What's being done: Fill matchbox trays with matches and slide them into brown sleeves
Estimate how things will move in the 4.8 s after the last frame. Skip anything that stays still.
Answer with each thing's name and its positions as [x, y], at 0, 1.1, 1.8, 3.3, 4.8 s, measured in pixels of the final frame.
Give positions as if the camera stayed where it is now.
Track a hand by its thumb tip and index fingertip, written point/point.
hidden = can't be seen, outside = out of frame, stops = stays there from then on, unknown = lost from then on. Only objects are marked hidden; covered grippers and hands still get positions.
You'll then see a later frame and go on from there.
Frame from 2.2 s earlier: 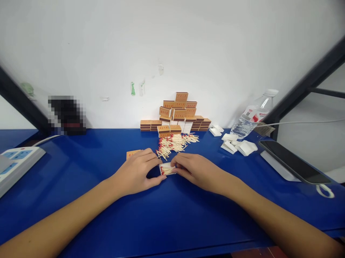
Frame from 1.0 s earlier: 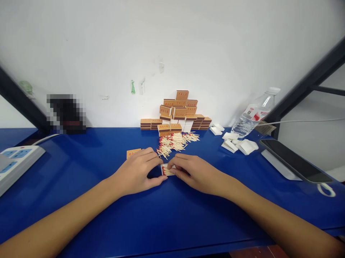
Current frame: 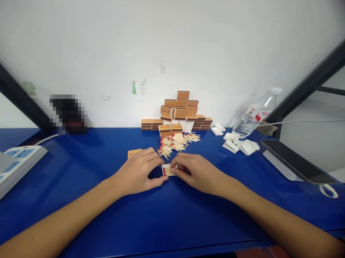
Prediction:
white matchbox tray: [169, 170] [169, 173] [170, 176] stops
left hand: [167, 176]/[163, 169] [169, 178]/[164, 172] [169, 183]/[164, 174] [170, 186]/[164, 177] [168, 184]/[162, 176]
right hand: [173, 170]/[173, 172] [171, 175]/[173, 176] [173, 177]/[175, 178] [173, 177]/[174, 180] [175, 170]/[173, 174]

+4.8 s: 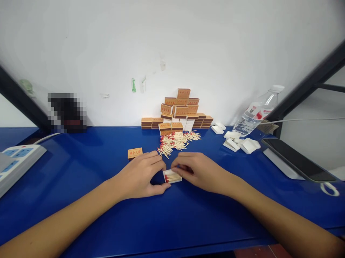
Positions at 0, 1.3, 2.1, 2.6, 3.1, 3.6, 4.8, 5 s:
white matchbox tray: [172, 176] [167, 171] stops
small bunch of red-tipped matches: hidden [176, 151] [169, 166] [168, 166] [166, 167] hidden hidden hidden
left hand: [169, 183]/[163, 175] [164, 179]/[157, 171] [165, 177]/[160, 169] stops
right hand: [176, 169]/[174, 172] [179, 153]/[184, 154] [171, 171]/[172, 166] [175, 167]/[178, 169] [170, 169]/[172, 171] [169, 170]/[170, 172] [172, 166]/[173, 168] [174, 165]/[176, 167]

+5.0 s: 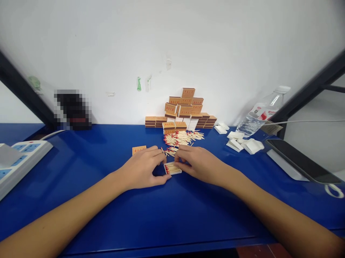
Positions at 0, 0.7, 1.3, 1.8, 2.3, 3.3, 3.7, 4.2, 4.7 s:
small bunch of red-tipped matches: hidden [174, 153] [176, 154] [177, 155] [170, 165] hidden hidden hidden hidden
right hand: [178, 163]/[179, 166] [172, 155]/[177, 154] [180, 156]/[183, 156] [182, 155]/[185, 158] [175, 164]/[176, 166] [174, 165]/[174, 166] [177, 166]/[178, 166] [177, 164]/[177, 166] [186, 151]/[187, 154]

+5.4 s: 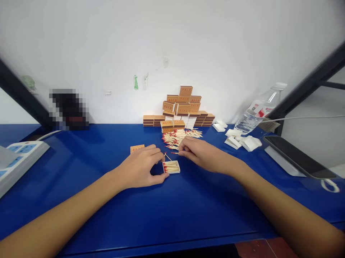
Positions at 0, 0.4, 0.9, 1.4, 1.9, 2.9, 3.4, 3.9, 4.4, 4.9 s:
white matchbox tray: [171, 168] [171, 167] [171, 167] [173, 164] [172, 164] [169, 154] [162, 141] [169, 153] [166, 146] [167, 152]
red-tipped match: [177, 153] [172, 165] hidden hidden hidden hidden hidden hidden hidden hidden
red-tipped match: [188, 161] [188, 161] [188, 161] [188, 161] [189, 153] [171, 150] hidden hidden hidden hidden
left hand: [167, 174]/[162, 167] [168, 174]/[162, 167] [168, 174]/[161, 167] [169, 171]/[164, 164] [168, 169]/[164, 163] [167, 159]/[163, 153] [159, 147]/[154, 144] [165, 159]/[161, 153] [162, 152]/[159, 147] [164, 158]/[160, 152]
right hand: [180, 153]/[182, 156] [176, 163]/[179, 164] [176, 163]/[178, 164] [192, 147]/[200, 151] [189, 153]/[194, 157] [173, 149]/[171, 150] [169, 159]/[172, 156] [184, 141]/[185, 144] [181, 149]/[184, 151] [184, 154]/[186, 155]

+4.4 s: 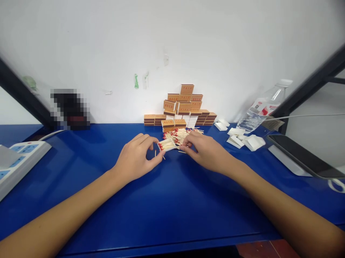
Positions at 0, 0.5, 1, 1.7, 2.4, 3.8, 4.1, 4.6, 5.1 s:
white matchbox tray: [167, 145] [168, 151] [173, 155] [155, 131] [155, 133] [172, 163] stops
red-tipped match: [169, 155] [169, 155] [169, 155] [169, 155] [154, 155] hidden hidden hidden hidden
small bunch of red-tipped matches: hidden hidden hidden hidden hidden hidden [180, 146] [176, 150] [172, 160]
left hand: [163, 152]/[159, 146] [165, 157]/[161, 151] [168, 161]/[165, 155] [151, 137]/[147, 135] [151, 138]/[147, 136] [167, 169]/[164, 162] stops
right hand: [182, 148]/[185, 150] [186, 153]/[188, 154] [174, 147]/[176, 147] [166, 151]/[170, 155] [156, 154]/[162, 158] [184, 145]/[185, 148] [180, 147]/[183, 148] [180, 144]/[182, 147] [172, 160]/[173, 163]

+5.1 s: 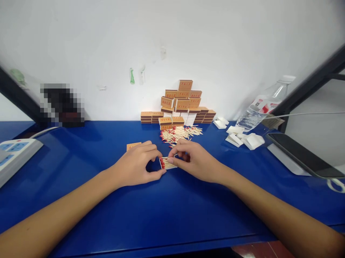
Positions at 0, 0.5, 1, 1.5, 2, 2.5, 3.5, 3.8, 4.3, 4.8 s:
right hand: [169, 159]/[170, 162] [170, 162]/[170, 164] [171, 162]/[169, 164] [175, 165]/[172, 165] [169, 163]/[166, 164] [170, 161]/[170, 164] [173, 160]/[173, 162] [175, 163]/[177, 166] stops

